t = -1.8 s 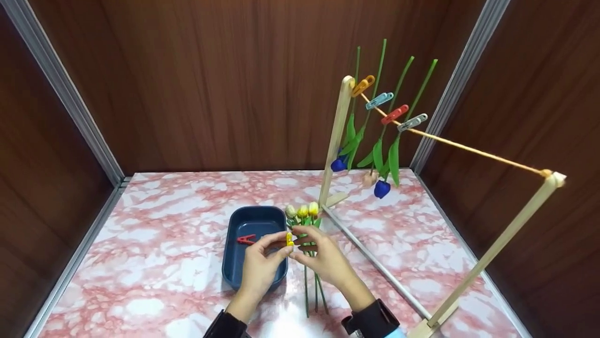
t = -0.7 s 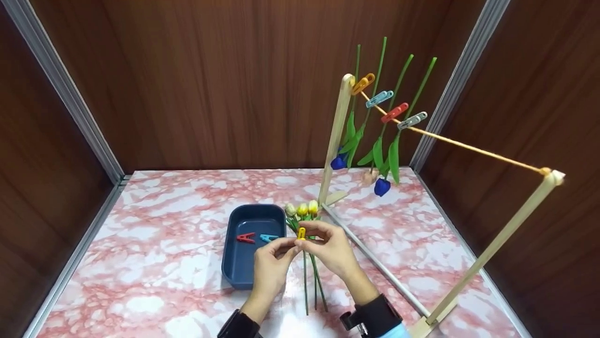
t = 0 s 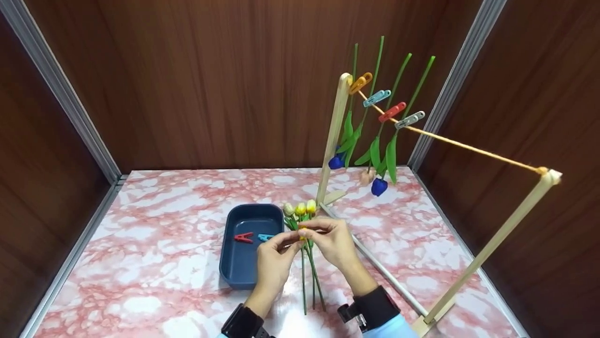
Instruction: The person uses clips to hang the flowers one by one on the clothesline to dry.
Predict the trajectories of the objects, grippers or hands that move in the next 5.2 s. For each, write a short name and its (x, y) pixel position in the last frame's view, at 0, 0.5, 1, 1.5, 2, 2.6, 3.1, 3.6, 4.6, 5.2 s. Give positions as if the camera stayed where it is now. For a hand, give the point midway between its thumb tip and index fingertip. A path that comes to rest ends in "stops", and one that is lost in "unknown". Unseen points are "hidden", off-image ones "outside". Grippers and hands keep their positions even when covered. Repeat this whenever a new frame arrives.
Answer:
yellow clothespin: (302, 230) (314, 229) (328, 242) (328, 250) (338, 236) (349, 218) (363, 203) (409, 154) (435, 123) (422, 130)
yellow and white tulip: (303, 256) (303, 256) (303, 256) (304, 251) (307, 235) (315, 207) (332, 187) (378, 172) (418, 142) (416, 138)
left hand: (308, 233) (302, 227) (312, 253) (314, 248) (318, 224) (323, 197) (340, 182) (382, 173) (421, 141) (420, 140)
right hand: (303, 225) (318, 213) (333, 226) (334, 234) (345, 222) (359, 205) (376, 190) (427, 136) (450, 97) (438, 108)

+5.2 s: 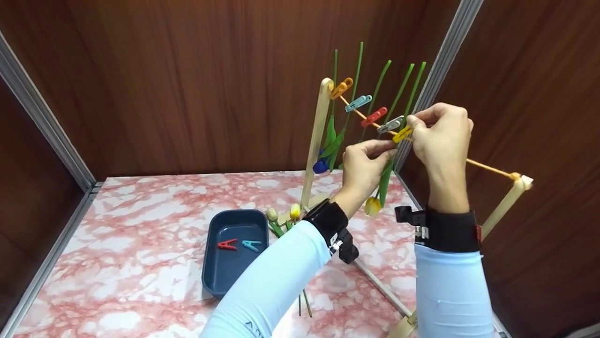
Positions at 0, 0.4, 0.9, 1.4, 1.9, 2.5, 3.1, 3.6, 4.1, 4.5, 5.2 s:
light blue clothespin: (251, 245) (251, 245) (251, 245) (251, 245) (251, 245) (251, 245) (251, 245) (258, 251) (255, 257) (250, 248) (272, 248)
left hand: (401, 145) (400, 144) (375, 165) (319, 179) (249, 209) (255, 240) (259, 240) (260, 249) (257, 253) (257, 242) (279, 238)
right hand: (417, 114) (414, 117) (414, 115) (415, 111) (352, 201) (323, 225) (313, 228) (315, 227) (315, 232) (310, 232) (289, 231)

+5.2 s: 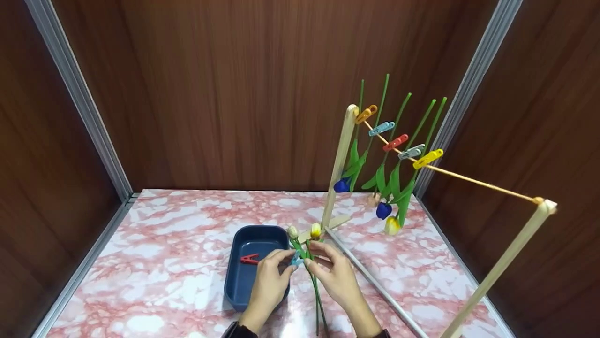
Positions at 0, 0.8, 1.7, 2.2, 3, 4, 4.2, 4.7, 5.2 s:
light blue clothespin: (296, 259) (307, 256) (315, 253) (325, 248) (335, 253) (364, 233) (375, 228) (420, 195) (455, 169)
yellow-orange tulip: (314, 276) (314, 276) (314, 276) (314, 276) (315, 274) (328, 245) (332, 235) (364, 207) (411, 197)
left hand: (301, 254) (313, 255) (310, 262) (313, 276) (319, 274) (333, 241) (334, 231) (368, 205) (414, 195)
right hand: (311, 247) (310, 250) (317, 243) (329, 238) (339, 244) (373, 226) (385, 219) (433, 187) (472, 152)

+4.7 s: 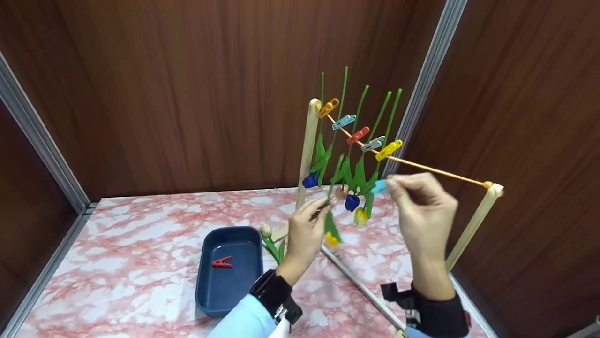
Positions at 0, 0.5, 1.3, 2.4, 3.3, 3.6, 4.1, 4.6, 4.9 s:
light blue clothespin: (380, 187) (410, 159) (413, 155) (407, 158) stops
yellow-orange tulip: (330, 201) (374, 188) (398, 175) stops
left hand: (335, 199) (377, 186) (402, 175) (394, 175) (297, 225) (263, 246) (238, 257) stops
right hand: (392, 177) (426, 141) (428, 134) (419, 140) (413, 156) (349, 219) (308, 252) (307, 255) (305, 260)

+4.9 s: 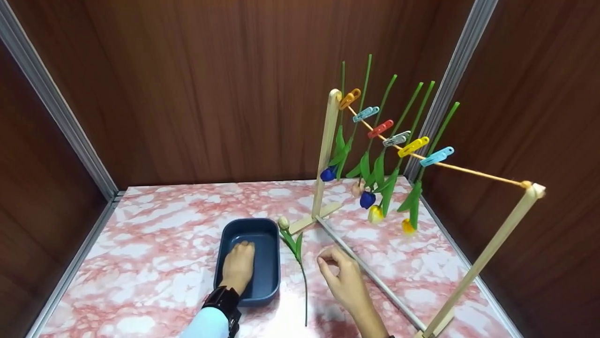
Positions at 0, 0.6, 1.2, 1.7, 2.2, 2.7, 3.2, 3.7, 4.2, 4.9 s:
red clothespin: hidden hidden (273, 244) (285, 247) (283, 247) (294, 233) (305, 230) (316, 235) (346, 221) (399, 193)
cream white tulip: (302, 267) (302, 267) (302, 267) (302, 267) (302, 267) (302, 267) (302, 267) (305, 263) (309, 261) (343, 227)
left hand: (255, 250) (267, 236) (281, 229) (292, 241) (287, 240) (286, 254) (305, 264) unknown
right hand: (322, 256) (312, 259) (296, 245) (288, 240) (285, 239) (295, 231) (310, 223) (319, 228) (352, 218) (411, 183)

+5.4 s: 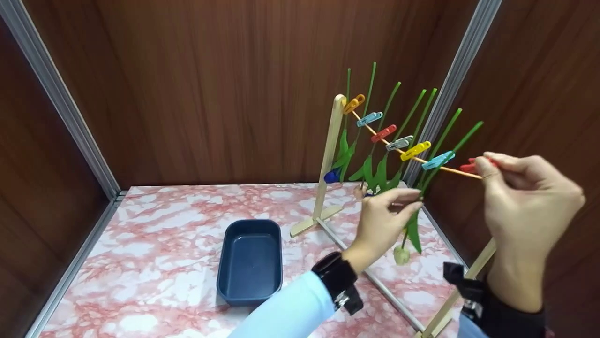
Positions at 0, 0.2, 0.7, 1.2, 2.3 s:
red clothespin: (472, 166) (482, 162) (470, 164) (459, 168) (457, 170)
cream white tulip: (423, 191) (435, 183) (447, 182) stops
left hand: (425, 196) (437, 191) (447, 190) stops
right hand: (488, 152) (495, 144) (489, 143) (481, 148) (475, 150)

